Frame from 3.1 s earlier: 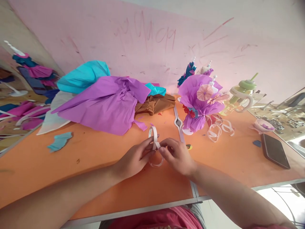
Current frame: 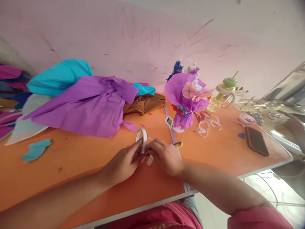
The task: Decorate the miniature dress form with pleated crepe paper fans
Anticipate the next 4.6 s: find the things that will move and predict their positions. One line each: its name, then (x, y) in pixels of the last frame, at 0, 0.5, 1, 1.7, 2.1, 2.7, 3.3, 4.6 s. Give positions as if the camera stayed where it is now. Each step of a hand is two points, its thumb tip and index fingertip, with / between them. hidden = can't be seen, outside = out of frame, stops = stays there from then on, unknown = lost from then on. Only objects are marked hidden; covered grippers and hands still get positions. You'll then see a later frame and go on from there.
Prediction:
white double-sided tape roll: (142, 139) (139, 149) (143, 141) (137, 136) (139, 139) (141, 141) (142, 142) (125, 140)
yellow and black thread snips: (177, 146) (177, 146) (177, 146) (165, 137) (157, 140) (153, 145) (153, 144) (155, 143)
left hand: (145, 154)/(149, 140) (142, 155)/(144, 142) (145, 147)/(146, 146) (136, 139)/(137, 136) (139, 140)/(138, 138) (143, 143)/(141, 143) (144, 145)/(144, 146) (135, 148)/(140, 138)
right hand: (149, 153)/(146, 152) (151, 146)/(149, 146) (156, 139)/(153, 138) (168, 140)/(168, 139) (157, 141)/(157, 142) (152, 147)/(154, 147) (152, 147)/(153, 147) (155, 146)/(159, 143)

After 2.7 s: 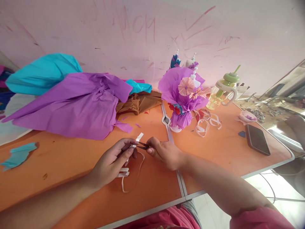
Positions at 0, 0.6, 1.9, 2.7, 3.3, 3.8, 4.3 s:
white double-sided tape roll: (134, 143) (134, 144) (117, 142) (112, 144) stops
yellow and black thread snips: (147, 147) (147, 146) (151, 144) (148, 154) (154, 152) stops
left hand: (135, 146)/(134, 145) (136, 147)/(138, 148) (128, 150)/(134, 139) (132, 156)/(135, 157) (138, 154)/(143, 150) (138, 153)/(143, 153) (138, 153)/(143, 153)
right hand: (146, 150)/(148, 148) (146, 150)/(148, 149) (149, 148)/(155, 144) (146, 161)/(151, 152) (231, 108)/(224, 107) (206, 117)/(210, 118) (201, 124)/(199, 125)

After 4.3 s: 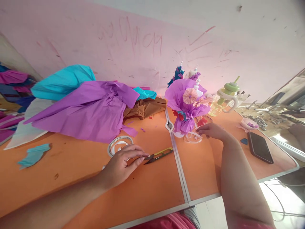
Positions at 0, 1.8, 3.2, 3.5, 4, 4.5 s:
right hand: (203, 130)/(202, 131) (209, 124)/(210, 122) (149, 155)/(148, 153) (147, 160)/(143, 159) (153, 155)/(147, 155) (150, 151)/(148, 151)

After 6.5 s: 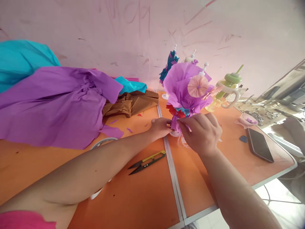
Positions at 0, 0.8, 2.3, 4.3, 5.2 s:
miniature dress form with purple paper fans: (187, 97) (186, 99) (187, 98) (181, 98) (174, 101)
right hand: (183, 120)/(182, 122) (183, 120)/(183, 120) (182, 121)/(181, 118) (227, 108)/(222, 104) (179, 131)/(182, 129)

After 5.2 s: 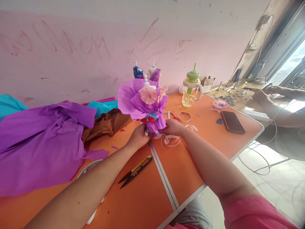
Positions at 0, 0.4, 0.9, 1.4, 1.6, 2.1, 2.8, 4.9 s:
white double-sided tape roll: (91, 172) (91, 172) (91, 172) (91, 172) (91, 172) (91, 172) (91, 172) (128, 164)
miniature dress form with purple paper fans: (148, 107) (148, 106) (152, 99) (145, 97) (145, 97) (147, 99) (151, 100) (154, 97)
left hand: (154, 134)/(152, 127) (149, 131)/(147, 129) (155, 135)/(159, 131) (154, 134)/(155, 127) (154, 134)/(154, 126) (155, 134)/(156, 127) (156, 134)/(157, 127) unknown
right hand: (160, 132)/(164, 129) (162, 134)/(165, 129) (160, 128)/(164, 126) (167, 127)/(171, 127) (165, 130)/(168, 125) (173, 128)/(171, 126) (163, 130)/(160, 129) (134, 177)/(123, 168)

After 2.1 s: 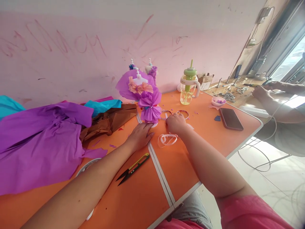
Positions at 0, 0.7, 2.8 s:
white double-sided tape roll: (89, 170) (89, 170) (124, 162)
miniature dress form with purple paper fans: (144, 97) (147, 99) (150, 95)
right hand: (171, 127)/(168, 125) (161, 128)/(158, 128) (130, 175)/(120, 166)

